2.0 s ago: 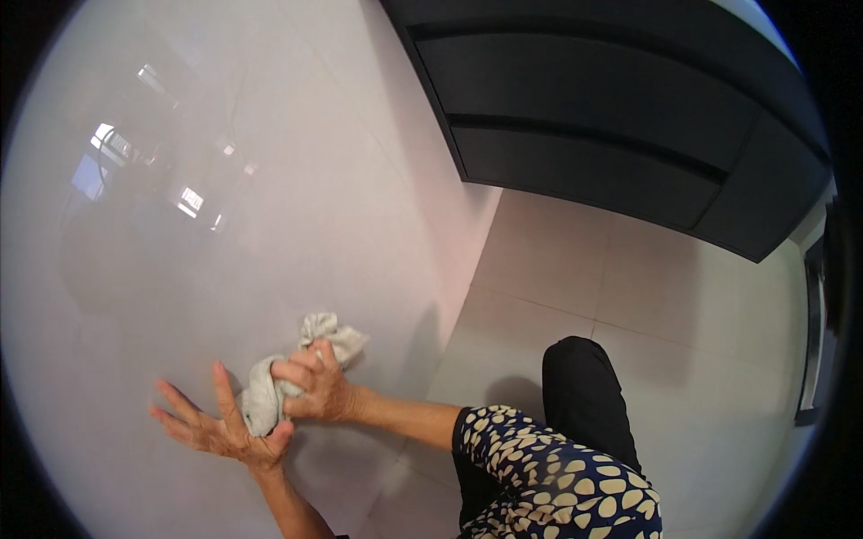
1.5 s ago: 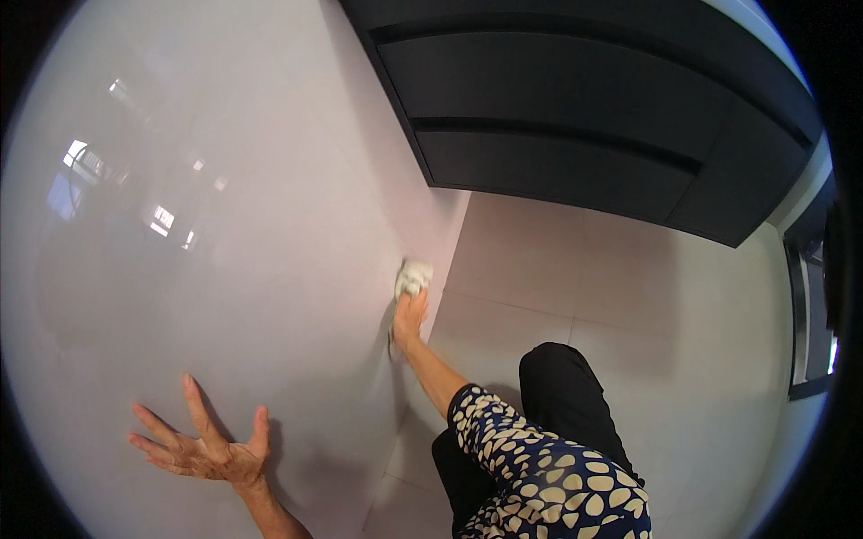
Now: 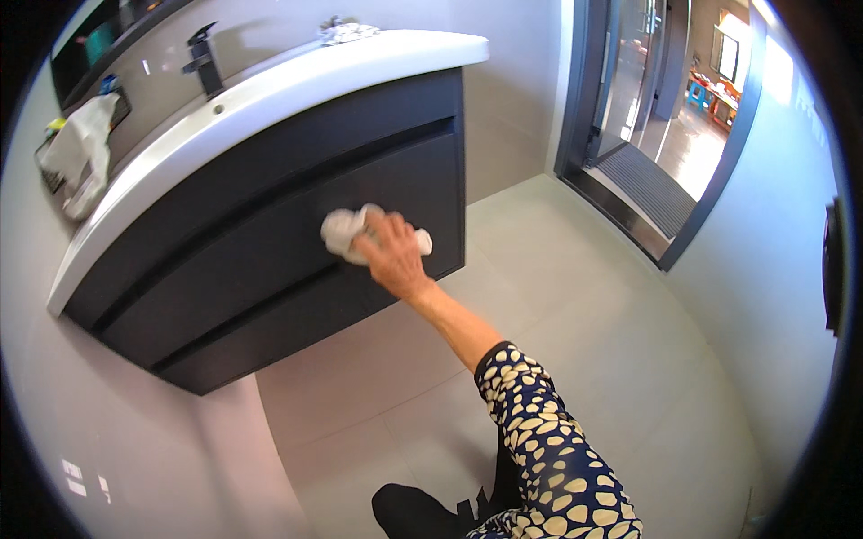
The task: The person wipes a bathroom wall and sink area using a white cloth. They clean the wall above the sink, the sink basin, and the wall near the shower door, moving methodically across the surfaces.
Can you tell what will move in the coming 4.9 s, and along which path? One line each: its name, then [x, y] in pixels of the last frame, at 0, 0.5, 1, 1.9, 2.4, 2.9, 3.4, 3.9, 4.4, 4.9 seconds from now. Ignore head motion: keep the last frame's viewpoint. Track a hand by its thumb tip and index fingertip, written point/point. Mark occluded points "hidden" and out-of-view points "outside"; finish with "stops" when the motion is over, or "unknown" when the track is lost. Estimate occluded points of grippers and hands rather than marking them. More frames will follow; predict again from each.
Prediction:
white cleaning cloth: [361, 234] [527, 250] [590, 262] [552, 107] [525, 51] outside outside outside outside outside
right hand: [372, 246]/[365, 242] [522, 247]/[520, 235] [590, 259]/[582, 248] [568, 97]/[560, 102] [527, 44]/[520, 46] outside outside outside outside outside

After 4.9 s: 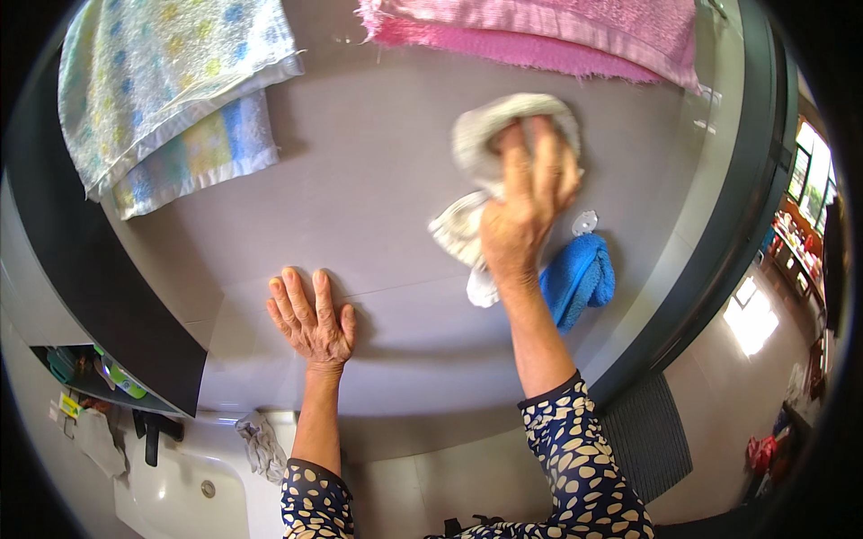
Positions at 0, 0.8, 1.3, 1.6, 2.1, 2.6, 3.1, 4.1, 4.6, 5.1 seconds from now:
white cleaning cloth: [502, 168] [584, 139] [656, 164] [648, 244] [622, 199] [582, 294] [650, 256] [580, 314] [448, 343] [501, 254]
right hand: [515, 184]/[506, 125] [596, 138]/[601, 94] [658, 163]/[674, 133] [648, 238]/[667, 218] [611, 210]/[611, 184] [568, 308]/[569, 299] [640, 255]/[656, 242] [550, 321]/[573, 305] [441, 351]/[447, 339] [485, 269]/[505, 238]

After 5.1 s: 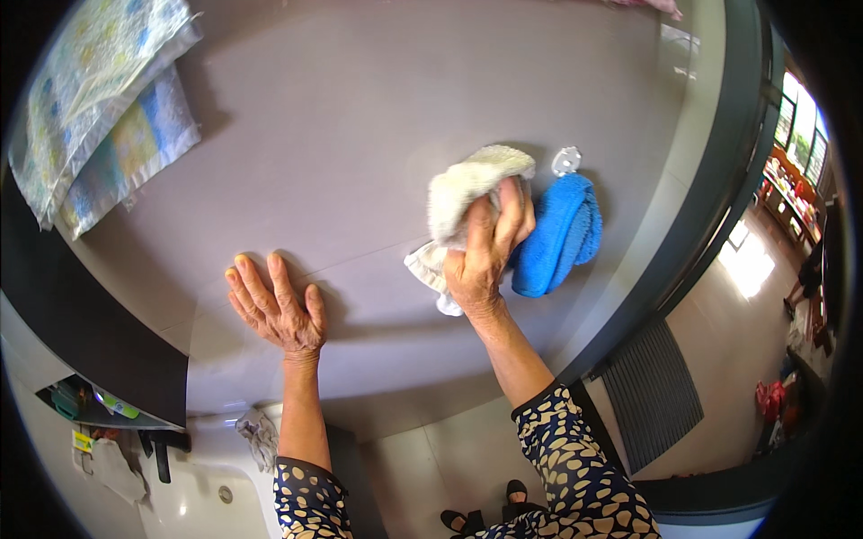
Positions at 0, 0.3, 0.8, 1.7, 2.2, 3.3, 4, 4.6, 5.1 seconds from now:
white cleaning cloth: [468, 209] [400, 289] [337, 199] [213, 252] [272, 325] [311, 382] [254, 333] [229, 369] [315, 354]
left hand: [314, 285]/[274, 253] [325, 289]/[280, 250] [325, 376]/[279, 352] [349, 441]/[342, 432] [343, 458]/[337, 450] [344, 463]/[332, 458] [349, 473]/[339, 466] [343, 472]/[330, 465] [286, 441]/[269, 424]
right hand: [454, 228]/[469, 190] [391, 304]/[375, 297] [343, 215]/[310, 197] [216, 267]/[188, 254] [261, 334]/[240, 330] [313, 395]/[291, 391] [256, 341]/[237, 334] [228, 382]/[210, 380] [317, 364]/[297, 363]

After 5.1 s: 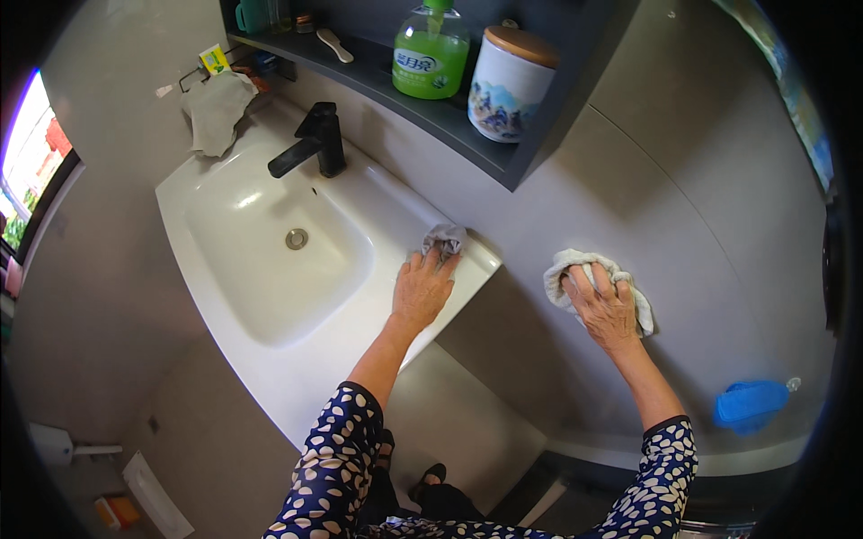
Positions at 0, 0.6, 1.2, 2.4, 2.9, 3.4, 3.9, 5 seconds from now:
white cleaning cloth: [591, 284] [444, 158] [463, 205] [585, 286] [610, 326] [647, 377] [651, 304] [613, 369]
crumpled grey rag: [440, 251] [383, 291] [391, 285] [366, 244] [450, 270] stops
left hand: [445, 285]/[455, 259] [414, 332]/[408, 300] [414, 329]/[404, 297] [347, 255]/[337, 221] [454, 274]/[461, 246] [532, 300]/[544, 276] [566, 289]/[576, 264] [567, 293]/[577, 270]
right hand: [577, 289]/[570, 271] [442, 165]/[431, 144] [445, 214]/[439, 195] [578, 303]/[577, 284] [596, 328]/[620, 321] [651, 369]/[670, 382] [642, 298]/[658, 296] [619, 364]/[628, 379]

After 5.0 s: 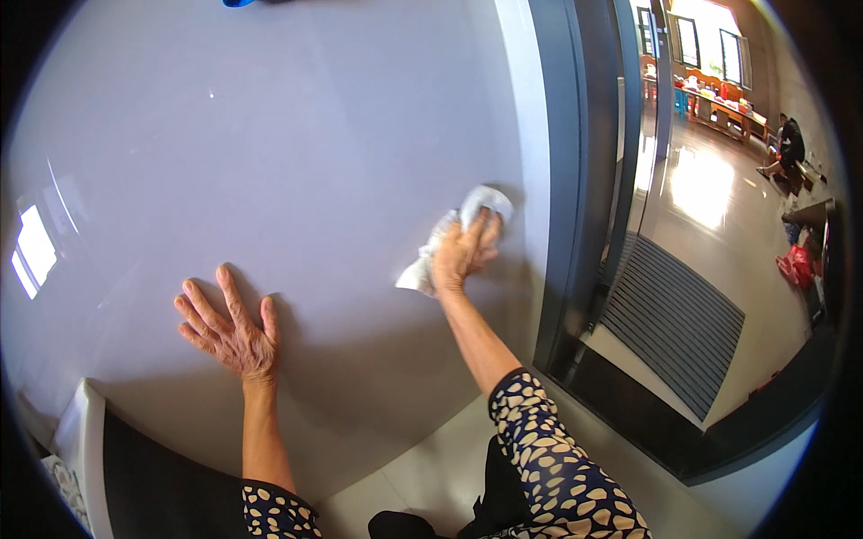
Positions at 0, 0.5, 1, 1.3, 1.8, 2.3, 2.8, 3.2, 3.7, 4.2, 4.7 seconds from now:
white cleaning cloth: [458, 232] [300, 222] [477, 217] [489, 282] [354, 218] [340, 159] [299, 242] [238, 224] [315, 365] [161, 234] [217, 322]
left hand: [267, 297]/[219, 272] [263, 298]/[217, 272] [259, 298]/[212, 273] [256, 299]/[211, 275] [255, 305]/[206, 281] [257, 300]/[215, 290] [209, 343]/[167, 343] [200, 362]/[154, 369] [198, 357]/[151, 367] [197, 377]/[149, 365] [193, 381]/[168, 360]
right hand: [452, 220]/[482, 208] [290, 238]/[277, 213] [472, 214]/[488, 191] [492, 273]/[510, 264] [347, 235]/[346, 200] [347, 165]/[325, 132] [302, 248]/[278, 246] [241, 232]/[218, 227] [309, 385]/[292, 381] [156, 233]/[139, 228] [222, 376]/[191, 356]

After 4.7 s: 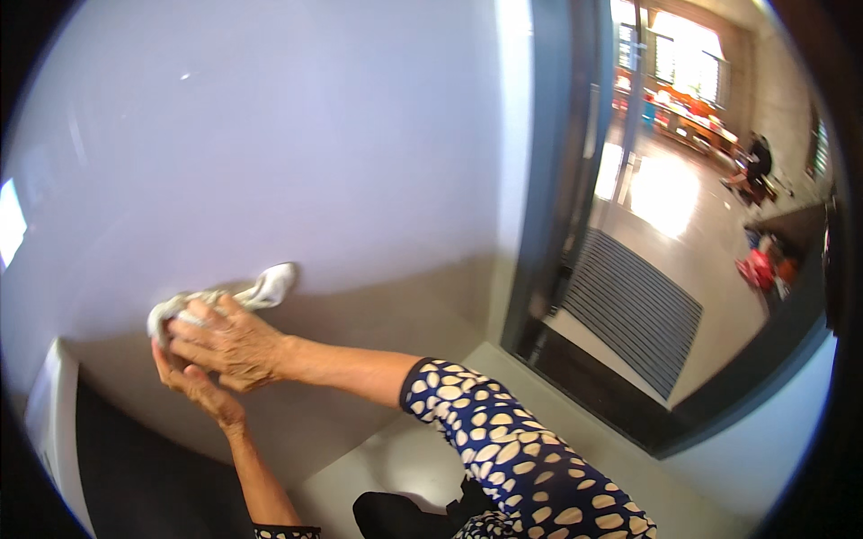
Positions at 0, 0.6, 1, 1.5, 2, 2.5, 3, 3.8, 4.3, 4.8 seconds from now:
white cleaning cloth: [209, 306] [134, 383] [136, 323] [178, 331] [169, 325] [95, 327] [137, 382] [144, 353] [149, 386] [231, 423]
left hand: [182, 370]/[151, 346] [133, 361]/[114, 346] [152, 293]/[113, 299] [226, 316]/[206, 307] [202, 300]/[169, 272] [111, 279]/[72, 280] [139, 355]/[110, 361] [178, 314]/[142, 313] [175, 358]/[143, 363] [221, 415]/[214, 433]
right hand: [211, 366]/[179, 343] [197, 197]/[181, 169] [191, 197]/[168, 162] [207, 167]/[173, 142] [205, 155]/[173, 127] [211, 146]/[184, 119] [221, 132]/[188, 112] [206, 149]/[174, 130] [217, 134]/[177, 123] [197, 149]/[163, 132]

